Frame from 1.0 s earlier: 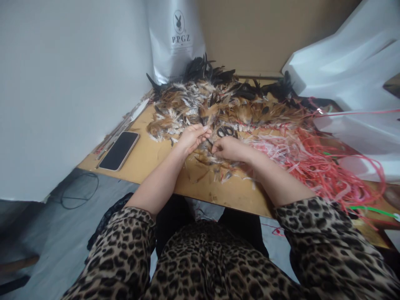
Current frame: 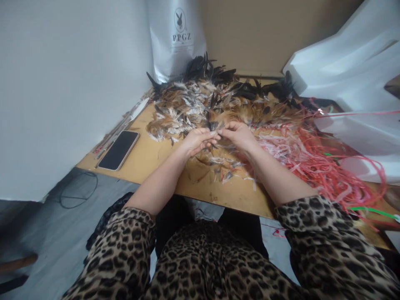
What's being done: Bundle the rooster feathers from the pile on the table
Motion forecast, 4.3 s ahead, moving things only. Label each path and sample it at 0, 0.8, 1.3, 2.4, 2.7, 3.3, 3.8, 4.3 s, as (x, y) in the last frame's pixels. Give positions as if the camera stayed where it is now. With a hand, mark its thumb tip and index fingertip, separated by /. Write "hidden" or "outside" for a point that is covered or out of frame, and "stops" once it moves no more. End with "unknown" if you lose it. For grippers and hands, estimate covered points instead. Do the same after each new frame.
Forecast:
bundle of brown rooster feathers: (214, 122) (210, 117) (210, 116) (215, 120) (211, 117) (209, 115) (215, 122) (215, 122)
left hand: (217, 133)/(217, 136) (211, 127)/(208, 132) (209, 125)/(206, 129) (216, 131)/(214, 135) (212, 128)/(210, 132) (209, 126)/(208, 129) (216, 132)/(215, 135) (218, 133)/(215, 137)
right hand: (217, 131)/(221, 133) (219, 154)/(217, 155) (218, 147)/(220, 147) (217, 131)/(219, 133) (219, 155)/(219, 157) (216, 139)/(219, 141) (217, 128)/(220, 130) (216, 128)/(220, 132)

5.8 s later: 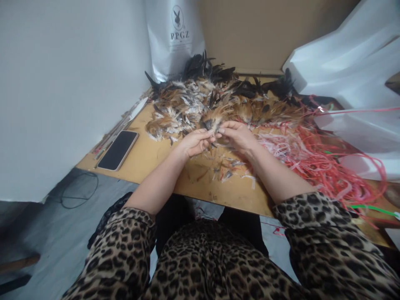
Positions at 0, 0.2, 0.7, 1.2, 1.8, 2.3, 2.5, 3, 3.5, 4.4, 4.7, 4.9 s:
bundle of brown rooster feathers: (214, 121) (214, 121) (213, 118) (214, 120) (216, 121) (203, 109) (204, 110) (203, 110) (211, 118) (213, 117) stops
left hand: (213, 132)/(216, 133) (213, 132)/(214, 133) (214, 129)/(213, 132) (216, 132)/(215, 135) (219, 133)/(218, 138) (206, 121)/(206, 125) (206, 121)/(206, 125) (204, 123)/(204, 124) (211, 130)/(211, 132) (213, 129)/(215, 131) (217, 130)/(216, 135) (218, 131)/(216, 136)
right hand: (219, 130)/(221, 131) (218, 130)/(221, 132) (216, 128)/(221, 132) (216, 128)/(220, 130) (217, 127)/(222, 133) (212, 140)/(214, 142) (210, 147)/(211, 146) (226, 129)/(221, 127) (227, 125)/(225, 122) (219, 125)/(221, 128) stops

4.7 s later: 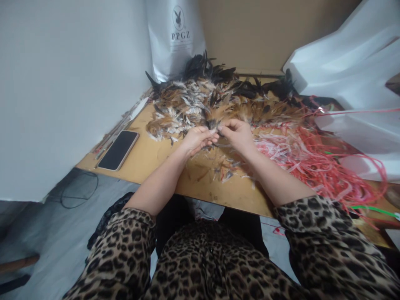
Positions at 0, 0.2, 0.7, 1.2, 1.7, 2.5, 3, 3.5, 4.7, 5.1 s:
bundle of brown rooster feathers: (214, 119) (215, 120) (202, 109) (202, 109) (212, 118) (213, 116) (214, 119) (213, 119) (204, 112) (204, 112)
left hand: (217, 130)/(216, 135) (218, 131)/(216, 136) (207, 121)/(207, 125) (205, 120)/(205, 122) (211, 130)/(213, 130) (217, 129)/(217, 132) (213, 132)/(216, 132) (214, 133)/(215, 134) (208, 123)/(209, 127) (208, 123)/(208, 126)
right hand: (219, 127)/(220, 129) (218, 128)/(220, 130) (216, 133)/(215, 135) (216, 141)/(216, 143) (225, 122)/(228, 124) (219, 124)/(219, 130) (219, 125)/(223, 131) (217, 127)/(218, 128) (215, 144)/(216, 145) (220, 144)/(219, 145)

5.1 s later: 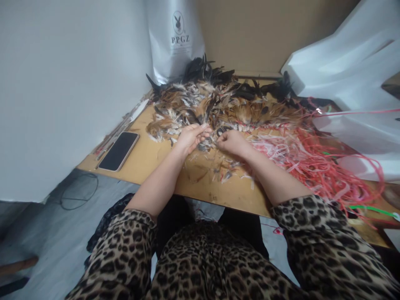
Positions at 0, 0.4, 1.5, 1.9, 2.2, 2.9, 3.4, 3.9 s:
bundle of brown rooster feathers: (204, 113) (209, 120) (218, 121) (219, 124) (221, 122) (208, 115) (204, 112) (211, 119)
left hand: (208, 125)/(208, 128) (212, 131)/(213, 132) (219, 134)/(219, 140) (220, 138)/(218, 143) (219, 137)/(218, 142) (209, 125)/(210, 131) (206, 123)/(206, 127) (212, 130)/(214, 132)
right hand: (219, 145)/(218, 146) (220, 129)/(220, 130) (217, 128)/(220, 135) (214, 133)/(221, 140) (215, 132)/(221, 139) (218, 131)/(218, 132) (216, 145)/(216, 147) (221, 126)/(222, 129)

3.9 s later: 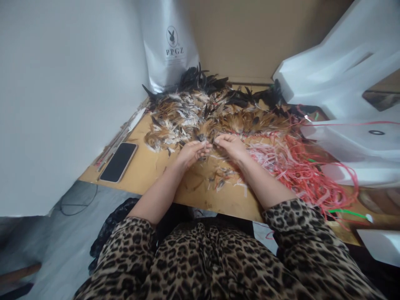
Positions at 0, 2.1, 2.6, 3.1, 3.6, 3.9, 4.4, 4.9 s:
bundle of brown rooster feathers: (206, 133) (204, 133) (205, 129) (206, 130) (204, 130) (205, 132) (201, 128) (196, 129)
small clump of feather scraps: (221, 178) (221, 178) (221, 178) (221, 178) (221, 178) (215, 184) (215, 148) hidden
left hand: (206, 142)/(208, 144) (208, 143)/(208, 147) (205, 141)/(206, 143) (206, 142)/(207, 144) (207, 143)/(207, 144) (207, 143)/(207, 144) (202, 140)/(203, 141) (199, 138)/(201, 139)

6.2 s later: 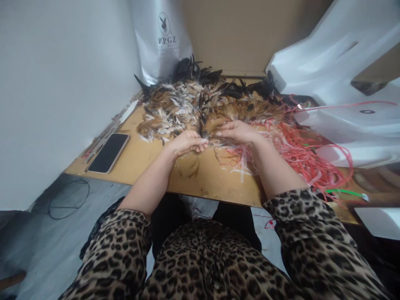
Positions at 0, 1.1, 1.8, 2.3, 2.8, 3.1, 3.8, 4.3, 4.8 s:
bundle of brown rooster feathers: (211, 128) (206, 120) (203, 121) (194, 113) (194, 113) (194, 113) (201, 119) (200, 118) (204, 119)
left hand: (207, 141)/(207, 145) (204, 133)/(207, 135) (208, 133)/(207, 138) (200, 126)/(199, 130) (198, 126)/(198, 129) (198, 126)/(199, 128) (202, 132)/(206, 133) (202, 131)/(203, 132) (203, 135)/(204, 136)
right hand: (216, 135)/(218, 137) (206, 128)/(208, 131) (206, 128)/(211, 133) (211, 133)/(212, 134) (211, 141)/(211, 143) (213, 132)/(216, 133) (215, 130)/(213, 130) (217, 124)/(217, 123) (209, 131)/(209, 131)

